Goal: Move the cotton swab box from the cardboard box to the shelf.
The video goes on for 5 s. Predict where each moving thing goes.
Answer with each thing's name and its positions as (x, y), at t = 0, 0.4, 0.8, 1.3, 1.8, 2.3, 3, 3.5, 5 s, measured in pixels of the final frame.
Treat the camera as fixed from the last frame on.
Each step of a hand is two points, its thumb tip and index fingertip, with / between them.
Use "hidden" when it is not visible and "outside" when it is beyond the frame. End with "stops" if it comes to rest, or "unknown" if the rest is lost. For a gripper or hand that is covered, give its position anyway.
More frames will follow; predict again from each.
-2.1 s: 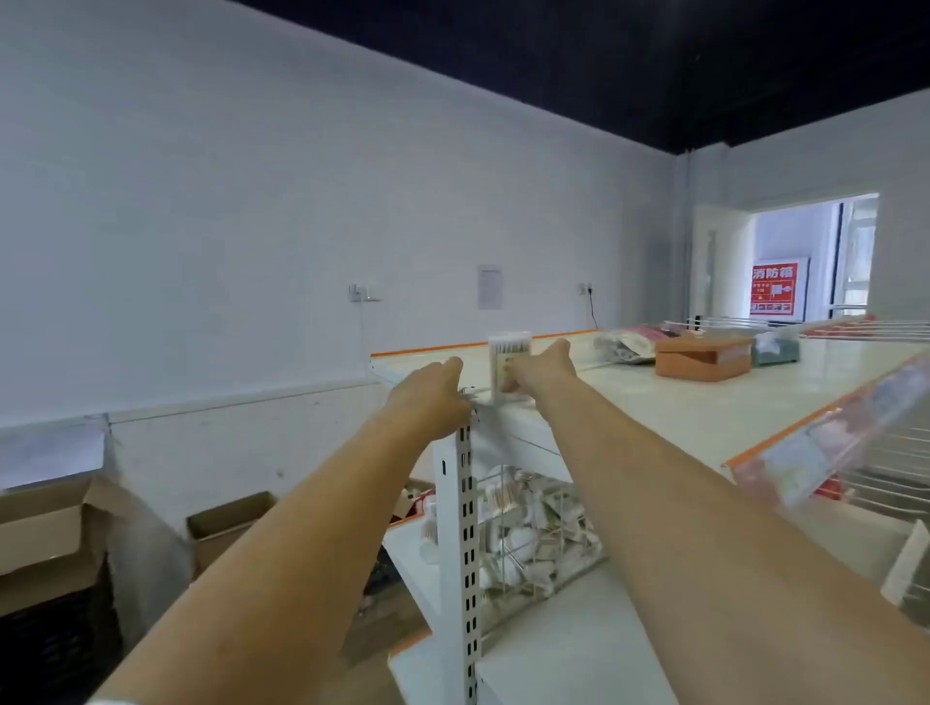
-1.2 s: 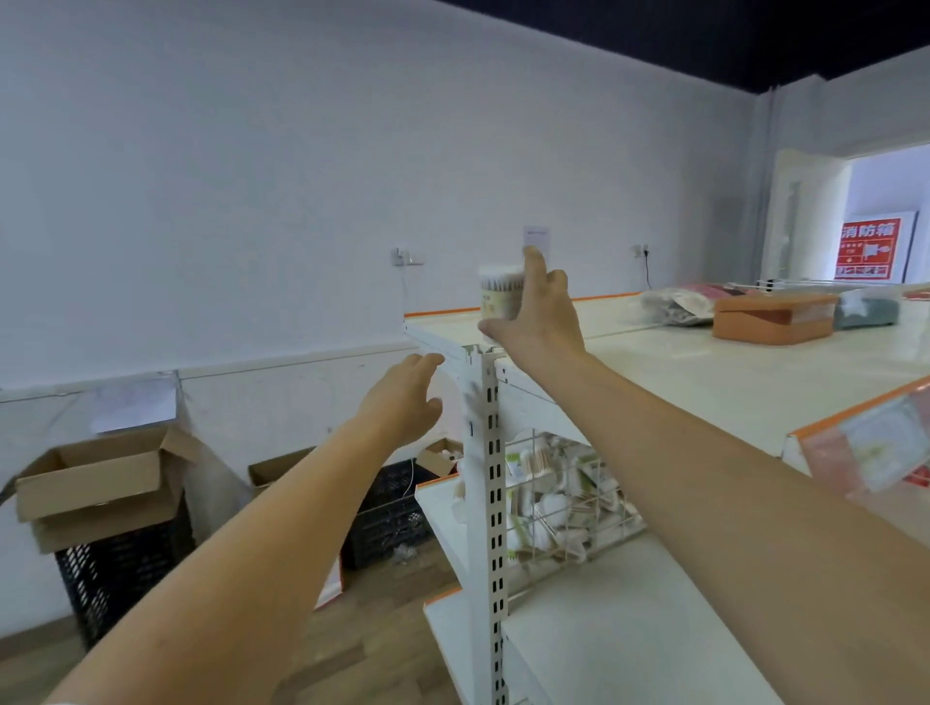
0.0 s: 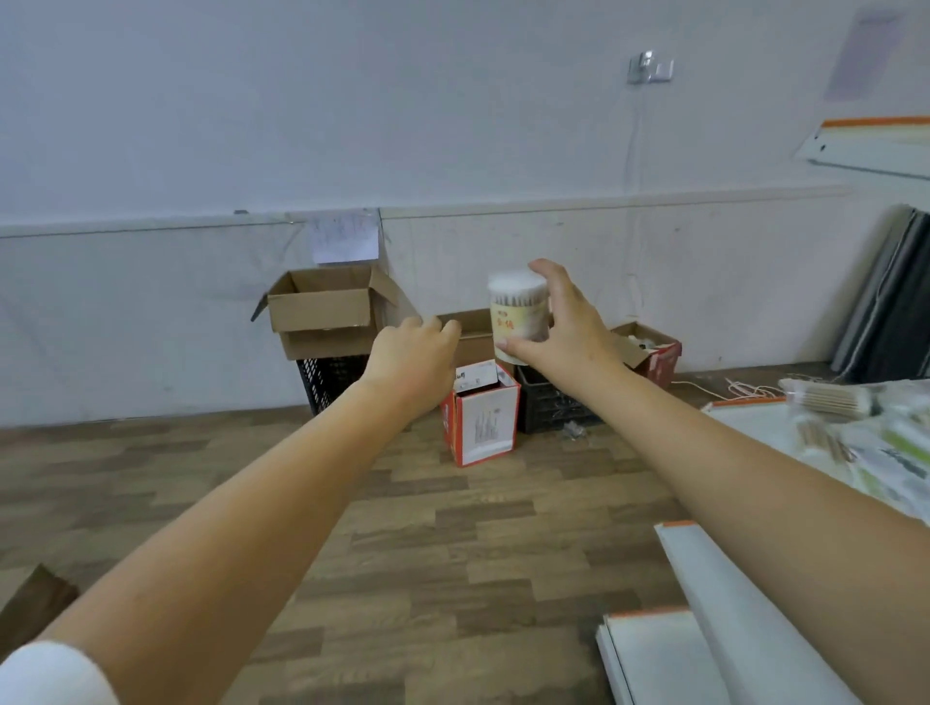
heart-shaped cotton swab box with yellow label: (519, 314) (471, 338) (469, 309) (521, 275) (593, 269) (738, 268) (922, 295) outside outside
left hand: (450, 344)/(450, 324) (419, 368)/(426, 342) (425, 348)/(428, 331) (504, 300)/(512, 285) (574, 286)/(586, 278) (710, 288)/(723, 286) (871, 308)/(885, 306) outside outside
right hand: (498, 336)/(527, 259) (457, 358)/(477, 303) (457, 323)/(479, 286) (507, 284)/(534, 259) (580, 274)/(612, 259) (723, 270)/(766, 260) (902, 296)/outside outside outside

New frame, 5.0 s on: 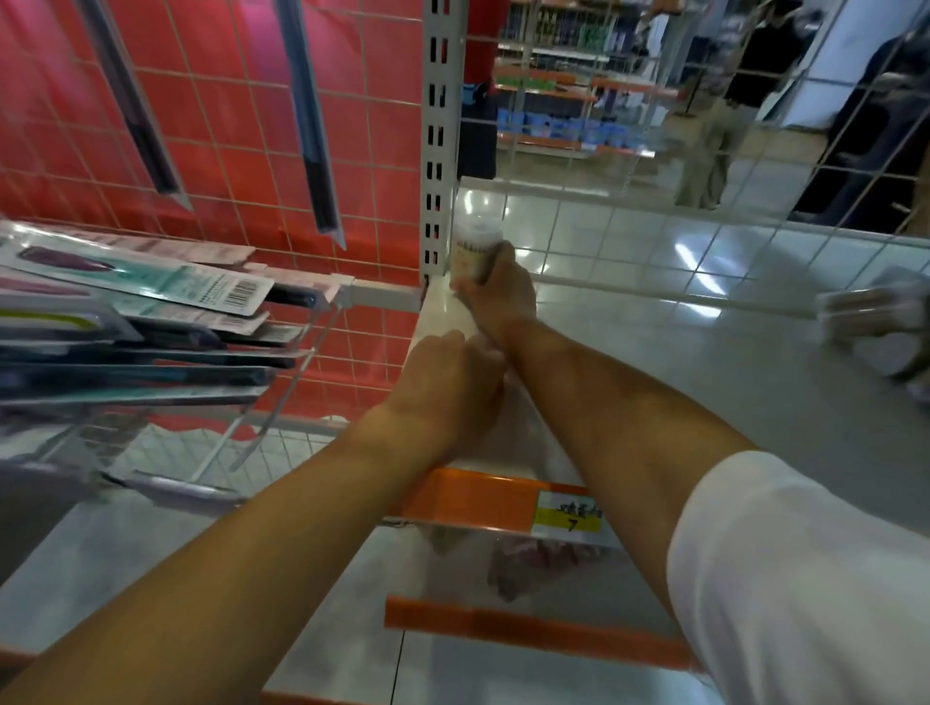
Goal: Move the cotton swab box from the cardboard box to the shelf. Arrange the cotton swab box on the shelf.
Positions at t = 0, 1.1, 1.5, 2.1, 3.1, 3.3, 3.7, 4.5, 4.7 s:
left hand: (505, 351)/(496, 351) (536, 360)/(531, 359) (721, 404)/(698, 388) outside outside outside outside outside outside
right hand: (451, 280)/(482, 254) (617, 382)/(596, 343) (782, 434)/(759, 369) outside outside outside outside outside outside

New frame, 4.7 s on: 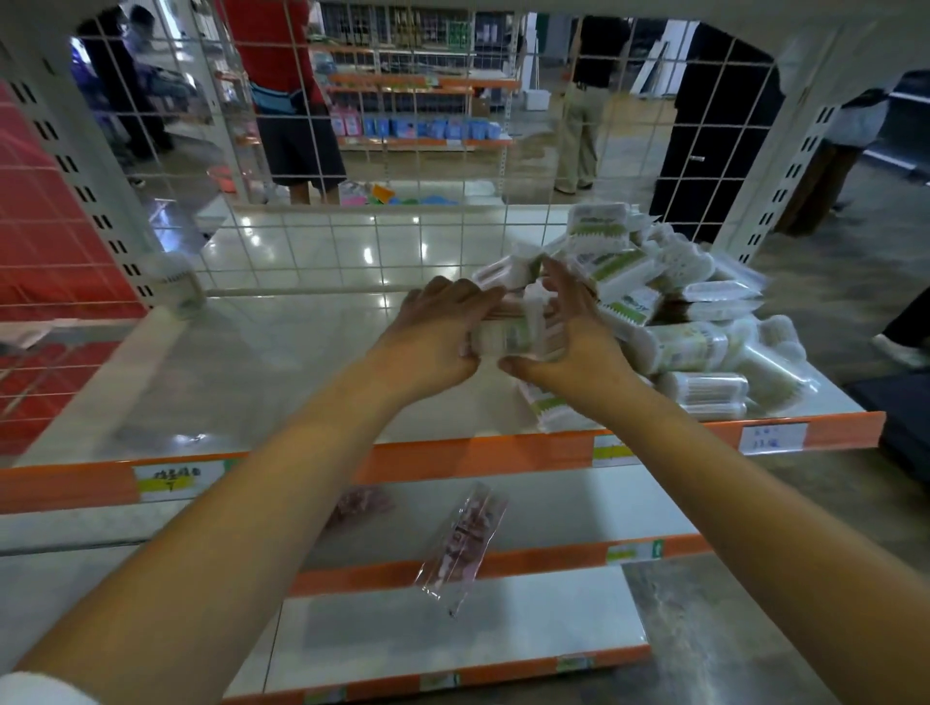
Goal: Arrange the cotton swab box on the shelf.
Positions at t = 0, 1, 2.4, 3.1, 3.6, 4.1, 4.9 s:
heart-shaped cotton swab box with yellow label: (514, 329) (344, 323) (160, 296) (168, 290) (165, 298) stops
left hand: (481, 346)/(504, 274) (366, 345)/(306, 287) (178, 307)/(140, 279) (186, 306)/(143, 273) (186, 346)/(166, 279) (301, 361)/(294, 296) (519, 364)/(506, 306)
right hand: (500, 353)/(531, 262) (347, 412)/(392, 340) (202, 384)/(225, 330) (203, 392)/(227, 343) (194, 354)/(218, 310) (304, 354)/(323, 310) (539, 349)/(537, 309)

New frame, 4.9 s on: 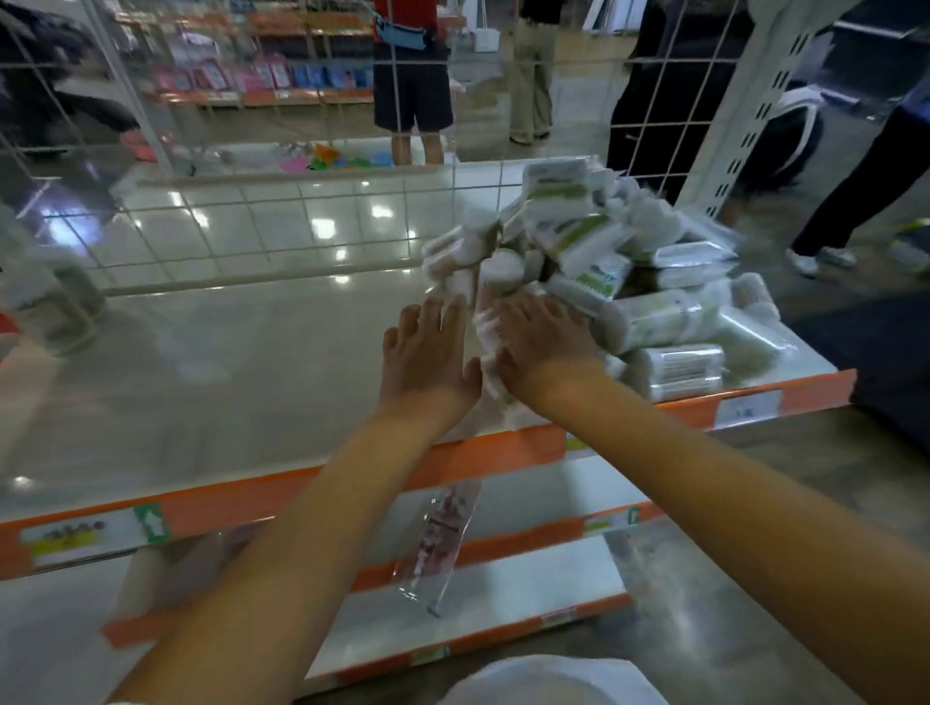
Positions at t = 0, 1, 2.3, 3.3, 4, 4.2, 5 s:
heart-shaped cotton swab box with yellow label: hidden (523, 297) (472, 295) (171, 341) (16, 363) (13, 349) (11, 341)
left hand: (477, 355)/(456, 289) (529, 319)/(505, 288) (434, 320)/(423, 287) (112, 368)/(122, 358) outside outside outside
right hand: (497, 337)/(493, 289) (571, 322)/(565, 282) (464, 333)/(475, 253) (164, 377)/(161, 291) outside/(8, 325) outside/(7, 312) (2, 374)/(1, 291)

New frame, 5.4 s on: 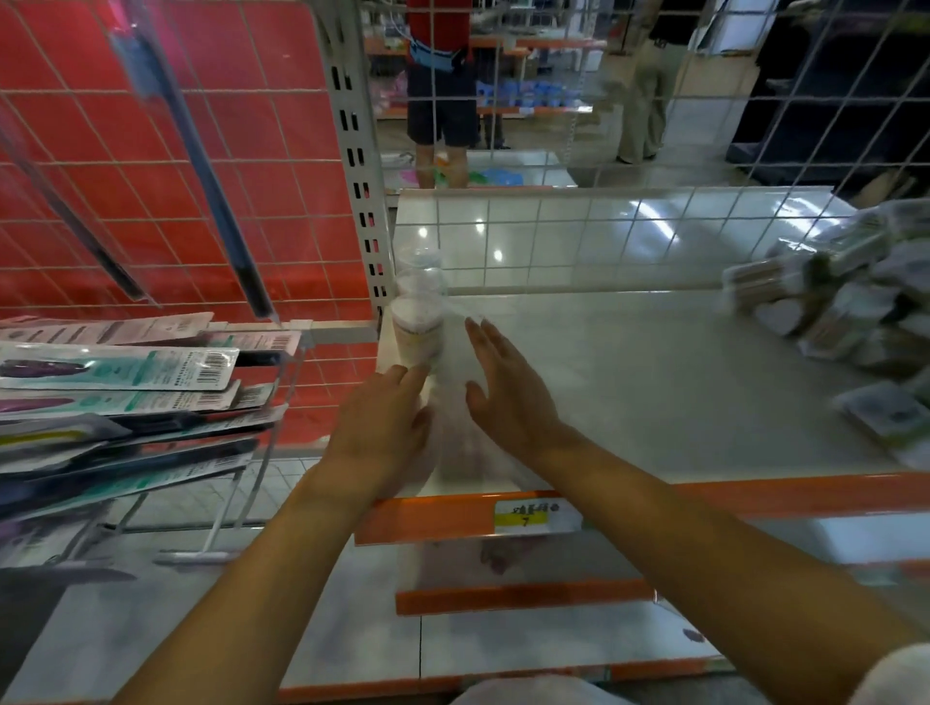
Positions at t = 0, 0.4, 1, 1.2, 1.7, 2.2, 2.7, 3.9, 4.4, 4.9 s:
heart-shaped cotton swab box with yellow label: (847, 320) (847, 320) (847, 320) (847, 320) (847, 320) (847, 320) (868, 321) (883, 314) (712, 347) (506, 392)
left hand: (434, 393)/(432, 348) (482, 430)/(481, 381) (673, 392)/(654, 342) (732, 396)/(711, 347) (863, 350)/(851, 311) (829, 302)/(812, 267) (812, 314)/(798, 279) (896, 332)/(839, 277) (720, 361)/(669, 301) (522, 404)/(475, 345)
right hand: (465, 377)/(471, 313) (536, 380)/(525, 325) (705, 386)/(680, 342) (775, 398)/(750, 363) (915, 358)/(876, 331) (818, 313)/(808, 264) (864, 307)/(844, 266) (850, 357)/(837, 334) (743, 361)/(726, 337) (564, 381)/(550, 358)

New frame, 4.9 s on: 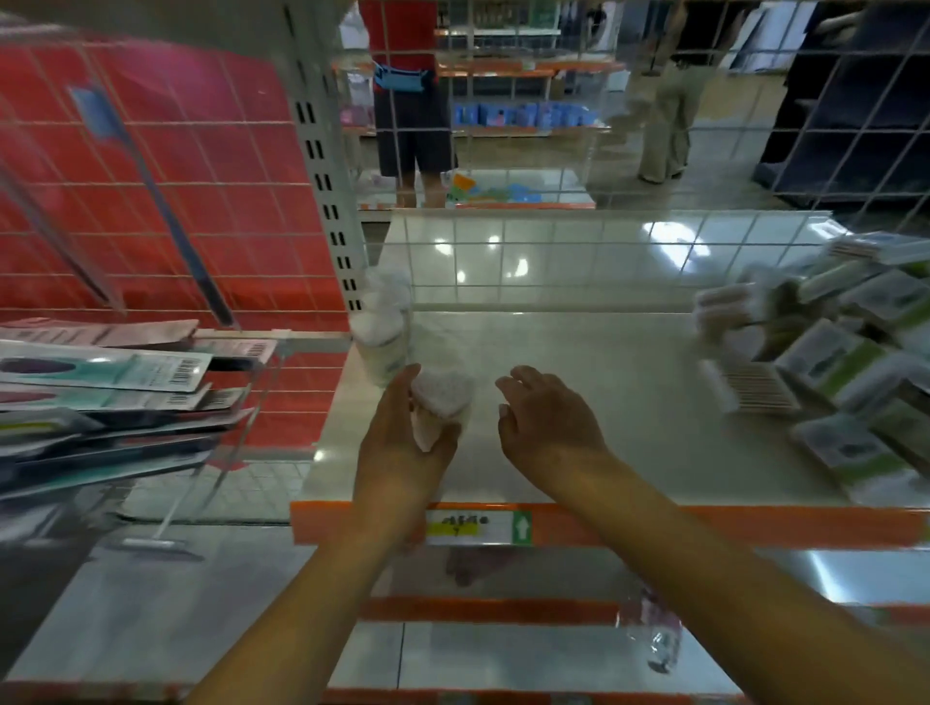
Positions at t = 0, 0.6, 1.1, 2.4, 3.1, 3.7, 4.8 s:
heart-shaped cotton swab box with yellow label: (439, 407) (360, 372) (361, 365) (433, 378) hidden hidden hidden
heart-shaped cotton swab box with yellow label: outside outside outside outside outside outside (840, 339)
left hand: (459, 420)/(419, 361) (383, 383)/(366, 344) (389, 379)/(377, 347) (697, 424)/(681, 358) outside/(907, 400) outside (890, 367)/(844, 289)
right hand: (503, 399)/(497, 376) (427, 406)/(428, 383) (423, 414)/(427, 390) (714, 402)/(696, 376) outside outside outside

